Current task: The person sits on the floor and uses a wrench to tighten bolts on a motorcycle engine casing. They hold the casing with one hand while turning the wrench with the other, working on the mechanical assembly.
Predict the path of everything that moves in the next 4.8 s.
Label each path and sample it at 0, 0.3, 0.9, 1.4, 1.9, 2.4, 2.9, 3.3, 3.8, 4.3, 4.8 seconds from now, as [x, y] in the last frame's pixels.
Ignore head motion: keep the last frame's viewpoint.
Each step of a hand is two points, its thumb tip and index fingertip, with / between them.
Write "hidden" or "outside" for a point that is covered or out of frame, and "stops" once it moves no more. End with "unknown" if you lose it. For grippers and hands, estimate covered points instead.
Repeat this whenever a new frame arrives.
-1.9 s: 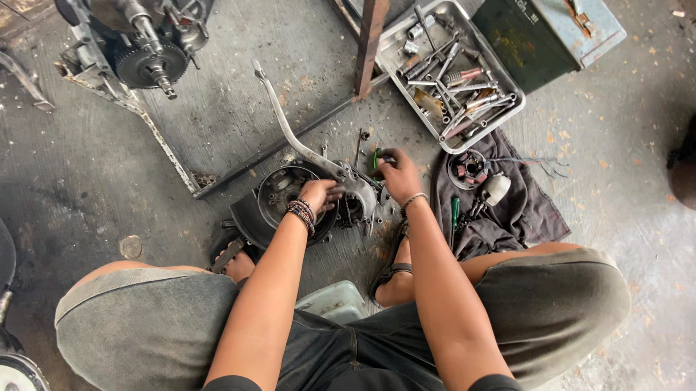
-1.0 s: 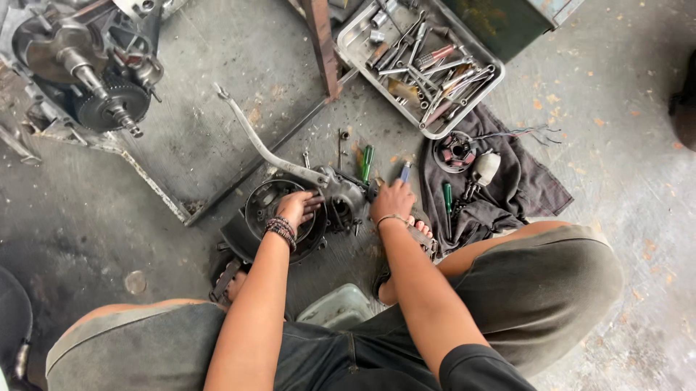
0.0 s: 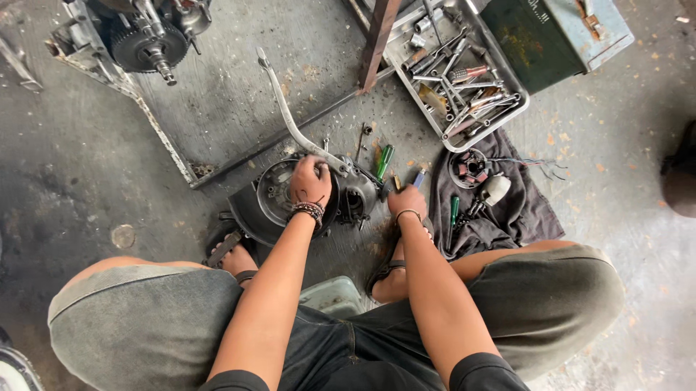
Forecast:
left hand: [323, 166]/[322, 164] [335, 168]/[325, 168] [340, 169]/[325, 177] [337, 195]/[338, 169] stops
right hand: [394, 195]/[400, 196] [370, 164]/[373, 161] [353, 162]/[354, 164] [350, 159]/[349, 160] [348, 160]/[347, 160] [346, 158]/[351, 162] [347, 148]/[351, 154] [348, 155]/[349, 157] [342, 155]/[352, 164] [348, 156]/[350, 159] [339, 154]/[352, 163]

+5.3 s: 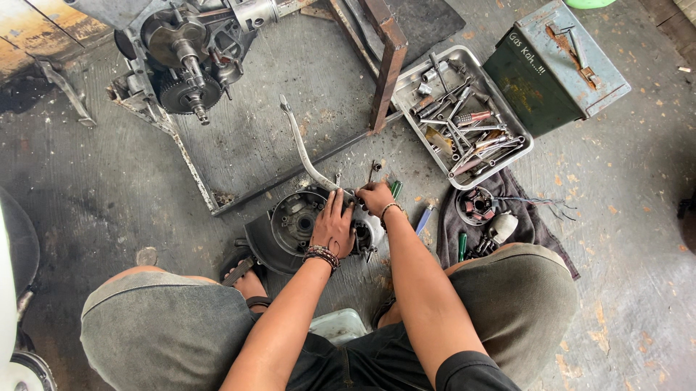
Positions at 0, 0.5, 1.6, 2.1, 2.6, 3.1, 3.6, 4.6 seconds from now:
left hand: [352, 231]/[351, 205] [352, 231]/[351, 205] [352, 231]/[351, 205] [352, 231]/[350, 205] [352, 232]/[351, 206] [353, 228]/[351, 205] [355, 232]/[354, 206] [344, 207]/[334, 204]
right hand: [357, 192]/[358, 195] [359, 183]/[359, 195] [356, 189]/[361, 196] [355, 190]/[358, 195] [370, 178]/[368, 189] [367, 183]/[372, 188] [410, 212]/[416, 215] [361, 283]/[365, 276]

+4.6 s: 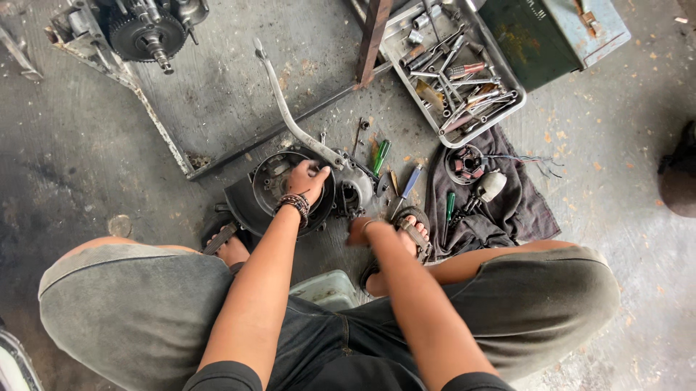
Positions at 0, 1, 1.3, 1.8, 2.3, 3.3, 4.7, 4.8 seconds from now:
small silver wrench: hidden hidden [333, 225] hidden hidden [317, 238] [359, 151] [359, 149]
left hand: [327, 168]/[317, 165] [337, 154]/[329, 160] [335, 155]/[329, 162] [282, 165]/[284, 166] [311, 182]/[309, 179] [308, 179]/[305, 181] [332, 186]/[334, 158] [333, 185]/[334, 158]
right hand: [347, 245]/[351, 239] [325, 237]/[330, 239] [335, 240]/[340, 243] [340, 228]/[342, 234] [339, 228]/[342, 235] [330, 250]/[334, 245] [364, 157]/[355, 145] [364, 155]/[354, 144]

